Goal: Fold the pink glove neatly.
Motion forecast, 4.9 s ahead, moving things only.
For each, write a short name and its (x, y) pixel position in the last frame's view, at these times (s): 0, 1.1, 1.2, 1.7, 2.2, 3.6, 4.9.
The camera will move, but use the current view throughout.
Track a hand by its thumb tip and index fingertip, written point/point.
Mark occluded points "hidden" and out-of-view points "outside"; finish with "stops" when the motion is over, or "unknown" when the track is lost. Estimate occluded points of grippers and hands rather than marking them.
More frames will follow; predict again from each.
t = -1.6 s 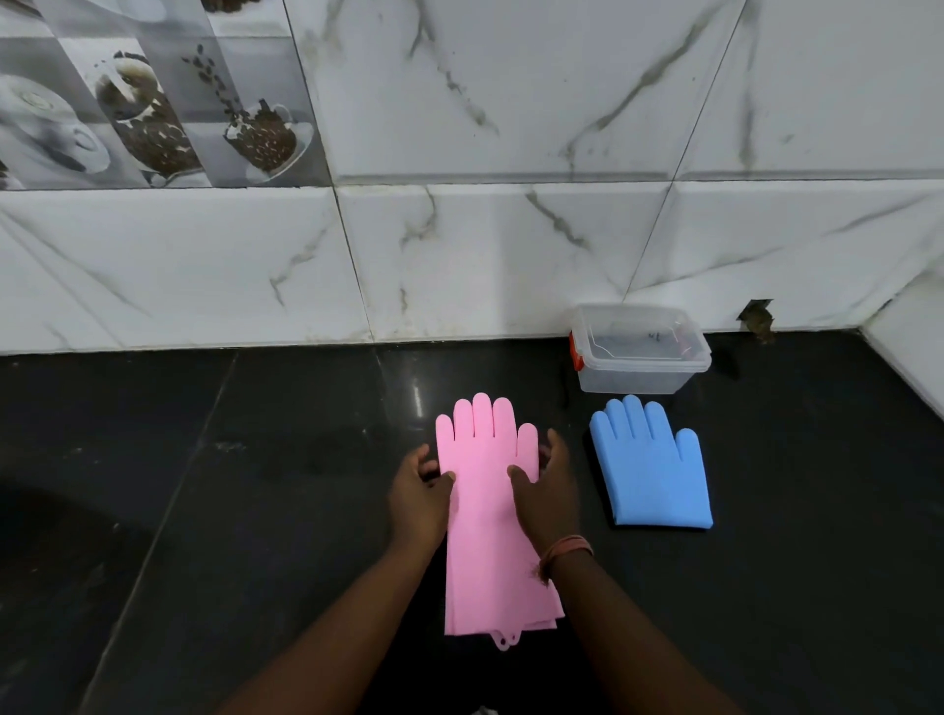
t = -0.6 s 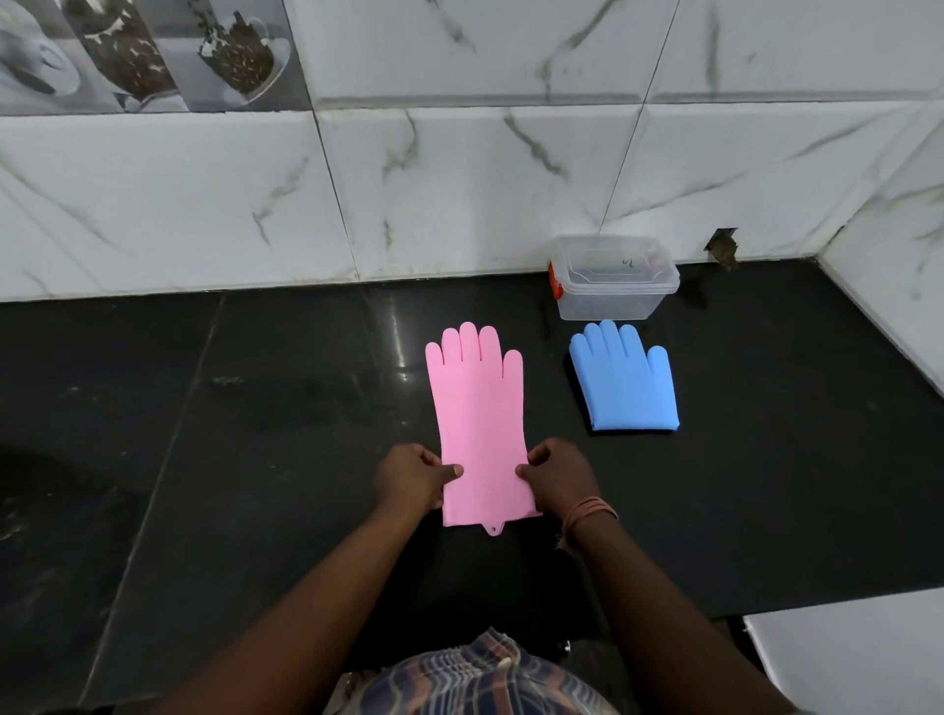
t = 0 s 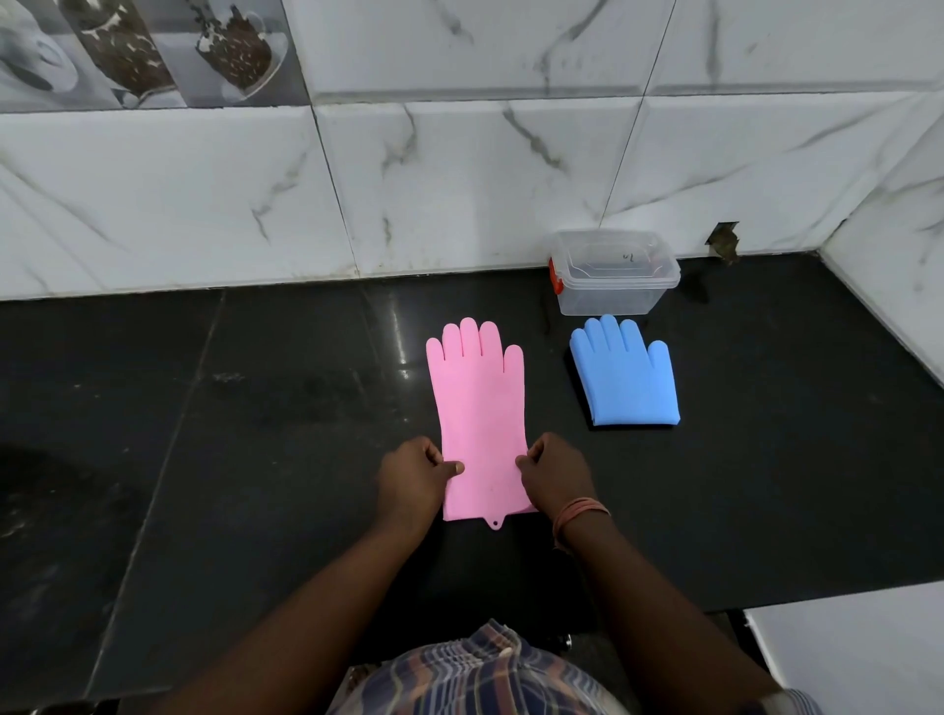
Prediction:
pink rubber gloves: (481, 423) (478, 413) (476, 408) (475, 407) (479, 424) (472, 372) (472, 370)
left hand: (460, 466)/(440, 472) (481, 409)/(457, 367) (478, 411)/(456, 370) (476, 410)/(458, 370) (425, 438)/(438, 428) (439, 389)/(436, 413) (440, 372)/(433, 385)
right hand: (523, 457)/(533, 465) (489, 397)/(493, 361) (489, 399)/(494, 361) (488, 400)/(494, 359) (524, 432)/(503, 417) (515, 376)/(517, 391) (505, 358)/(515, 383)

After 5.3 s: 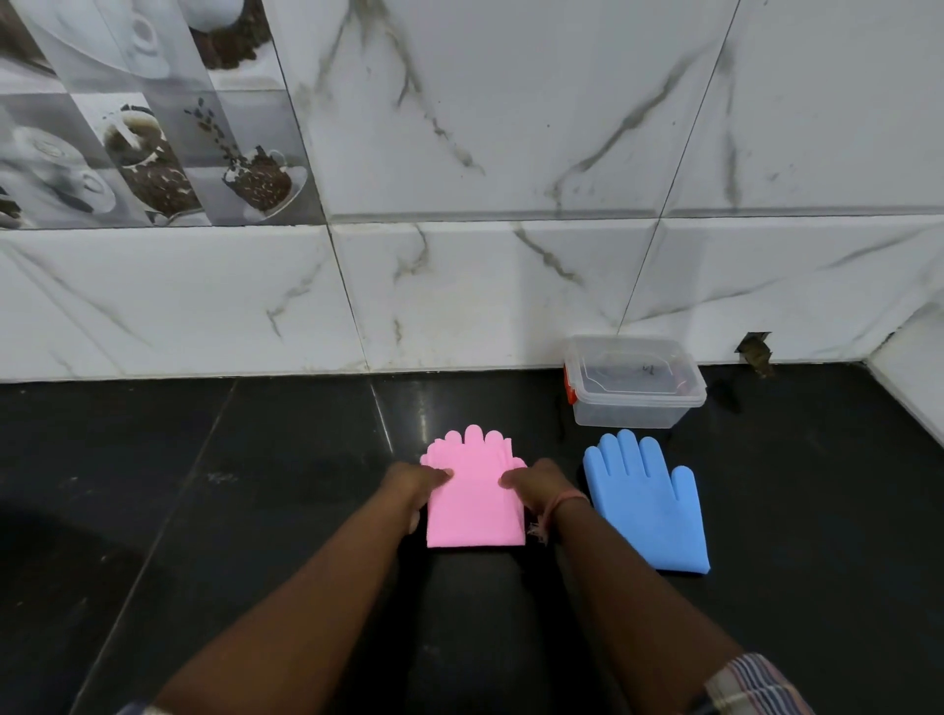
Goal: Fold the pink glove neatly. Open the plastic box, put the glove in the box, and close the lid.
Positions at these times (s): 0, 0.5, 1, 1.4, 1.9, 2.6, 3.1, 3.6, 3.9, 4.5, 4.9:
pink rubber gloves: (474, 491) (477, 435) (483, 532) (477, 550) (542, 507) (548, 501) stops
clear plastic box: (633, 397) (633, 397) (633, 397) (633, 397) (633, 397) (642, 397) (516, 392) (401, 590) (382, 610) (346, 648) (370, 639)
clear plastic lid: (636, 370) (636, 370) (636, 370) (636, 370) (636, 370) (640, 372) (522, 370) (401, 568) (394, 578) (352, 622) (355, 553)
left hand: (452, 476)/(445, 480) (448, 449)/(442, 444) (399, 532)/(438, 507) (451, 497)/(446, 512) (503, 463)/(504, 477) (480, 477)/(482, 466) (401, 495)/(411, 485) (328, 533)/(338, 528) (333, 587)/(336, 589) (337, 622)/(349, 608) (336, 617)/(347, 608)
right hand: (502, 482)/(518, 474) (511, 444)/(509, 438) (550, 515)/(536, 493) (509, 520)/(518, 516) (570, 470)/(589, 459) (622, 384)/(611, 409) (544, 407)/(540, 414) (455, 512)/(459, 526) (400, 528)/(417, 495) (359, 678)/(346, 536) (375, 545)/(396, 452)

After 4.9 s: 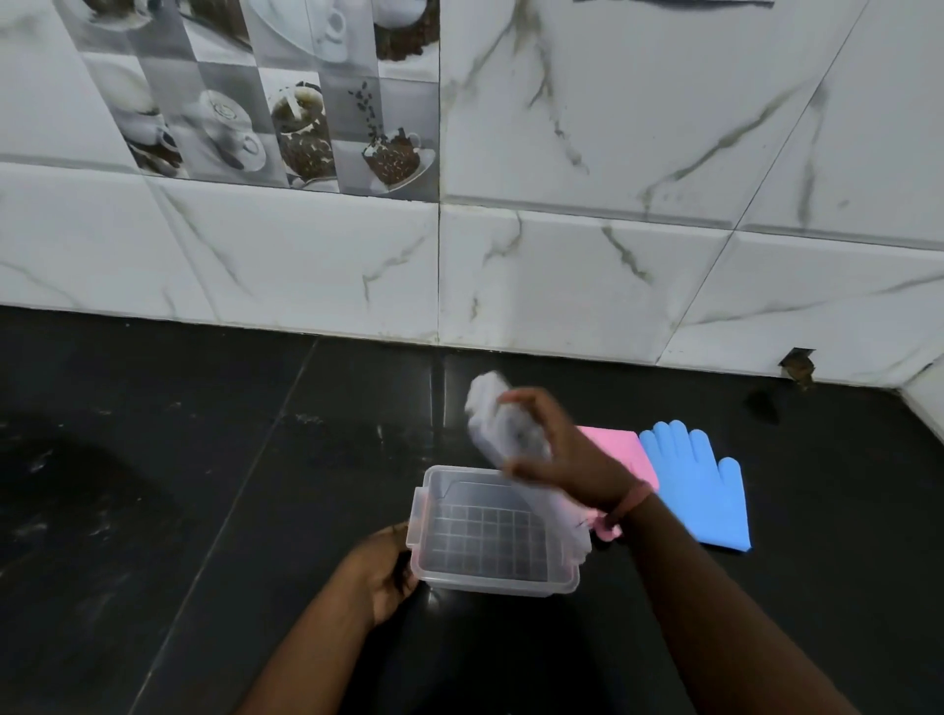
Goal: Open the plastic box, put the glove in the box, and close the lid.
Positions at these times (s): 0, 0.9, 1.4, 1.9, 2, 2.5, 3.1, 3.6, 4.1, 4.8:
pink rubber gloves: (622, 454) (622, 454) (604, 474) (571, 375) (561, 369) (530, 493) (537, 515) (545, 506) (532, 517) (561, 515)
clear plastic box: (494, 534) (536, 523) stops
clear plastic lid: (516, 447) (475, 403) stops
left hand: (422, 540)/(435, 532) (447, 453)/(444, 470) (451, 459)/(453, 474) (454, 449)/(458, 461) (446, 425)/(449, 439) (491, 472)/(486, 463) (496, 493)/(485, 475) (507, 478)/(489, 477) (483, 480)/(482, 484) (515, 508)/(491, 483)
right hand: (496, 463)/(504, 397) (505, 409)/(501, 404) (598, 455)/(586, 431) (573, 363)/(565, 341) (568, 359)/(562, 338) (543, 498)/(539, 479) (550, 513)/(557, 498) (552, 512)/(539, 481) (529, 528)/(519, 494) (569, 515)/(598, 487)

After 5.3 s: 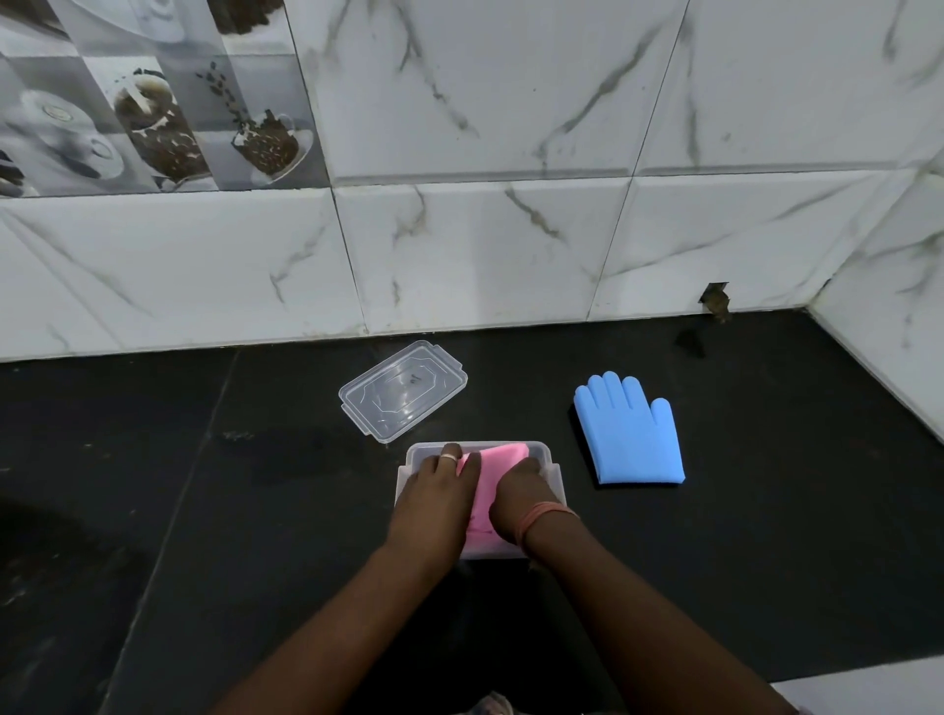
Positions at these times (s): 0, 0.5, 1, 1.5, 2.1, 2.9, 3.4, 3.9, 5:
pink rubber gloves: (485, 498) (478, 496) (480, 506) (485, 498) (525, 485) (525, 485) (525, 485) (525, 485) hidden
blue rubber gloves: (630, 433) (630, 433) (630, 433) (630, 433) (630, 433) (688, 360) (561, 417) (504, 421) (507, 466)
left hand: (460, 500)/(471, 447) (465, 518)/(484, 448) (459, 528)/(487, 460) (466, 495)/(469, 480) (476, 440)/(484, 435) (517, 404)/(524, 408) (455, 393)/(472, 392) (454, 424)/(459, 410) (472, 479)/(479, 421)
right hand: (506, 465)/(522, 485) (499, 497)/(504, 458) (503, 485)/(504, 467) (506, 508)/(512, 474) (577, 397)/(570, 407) (611, 389)/(605, 377) (529, 421)/(513, 424) (531, 447)/(524, 413) (535, 497)/(496, 428)

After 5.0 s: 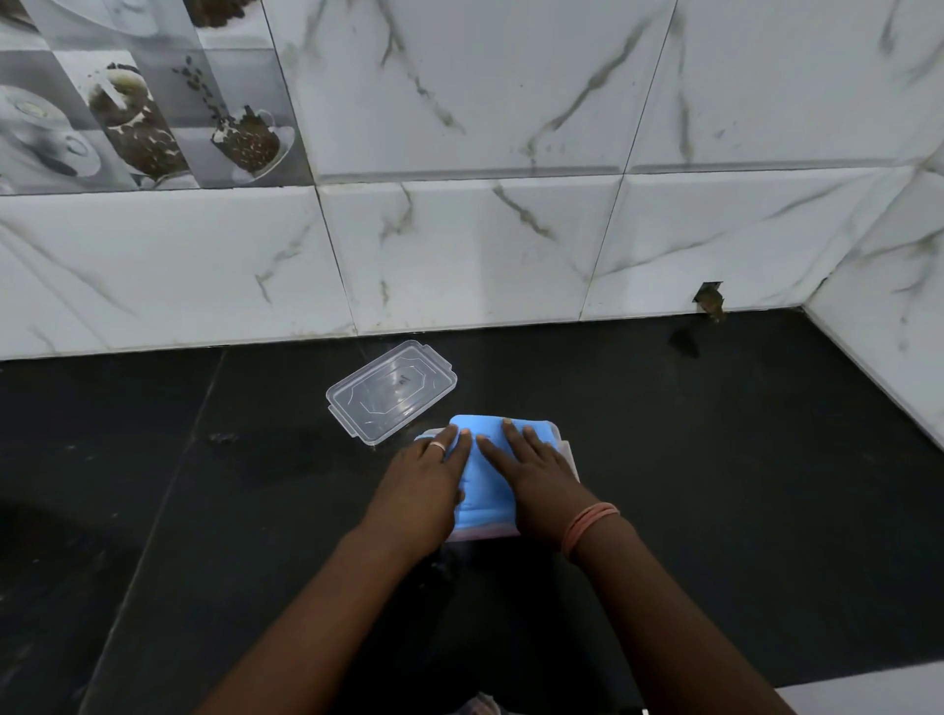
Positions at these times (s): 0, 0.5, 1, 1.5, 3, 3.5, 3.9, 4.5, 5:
clear plastic box: (491, 509) (491, 509) (491, 509) (491, 509) (491, 509) (491, 509) (491, 509) (491, 509) (506, 471)
clear plastic lid: (391, 392) (391, 392) (391, 392) (391, 392) (391, 392) (395, 386) (414, 382) (492, 407) (501, 462)
left hand: (457, 484)/(465, 425) (458, 485)/(463, 442) (468, 478)/(479, 433) (441, 453)/(445, 448) (462, 427)/(471, 428) (361, 413)/(331, 423) (359, 409)/(369, 396) (432, 413)/(428, 370) (440, 465)/(435, 422)
right hand: (521, 502)/(483, 432) (519, 509)/(478, 452) (524, 508)/(484, 453) (481, 474)/(465, 461) (513, 450)/(497, 440) (456, 388)/(460, 365) (445, 352)/(466, 368) (551, 417)/(545, 380) (567, 450)/(560, 411)

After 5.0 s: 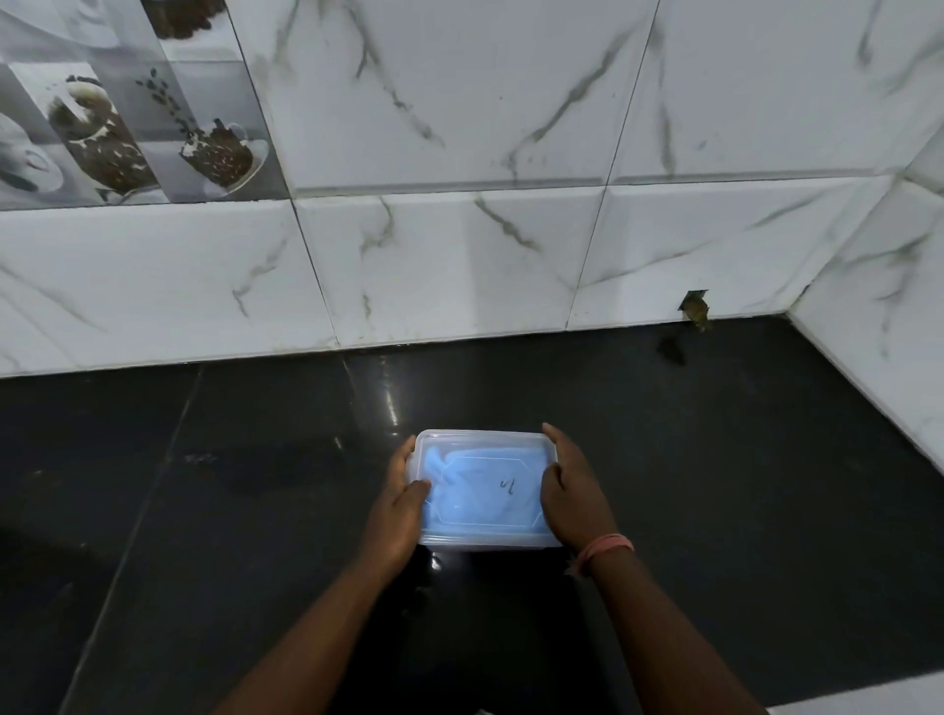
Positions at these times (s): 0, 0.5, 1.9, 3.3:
blue rubber gloves: (485, 491) (485, 491) (485, 489) (454, 340)
clear plastic box: (485, 501) (482, 502) (486, 499) (454, 357)
clear plastic lid: (485, 482) (482, 484) (487, 484) (454, 336)
left hand: (422, 486)/(417, 441) (412, 425)/(425, 451) (421, 440)/(415, 482) (396, 346)/(385, 334)
right hand: (553, 468)/(546, 427) (547, 439)/(532, 437) (539, 449)/(549, 486) (505, 345)/(512, 324)

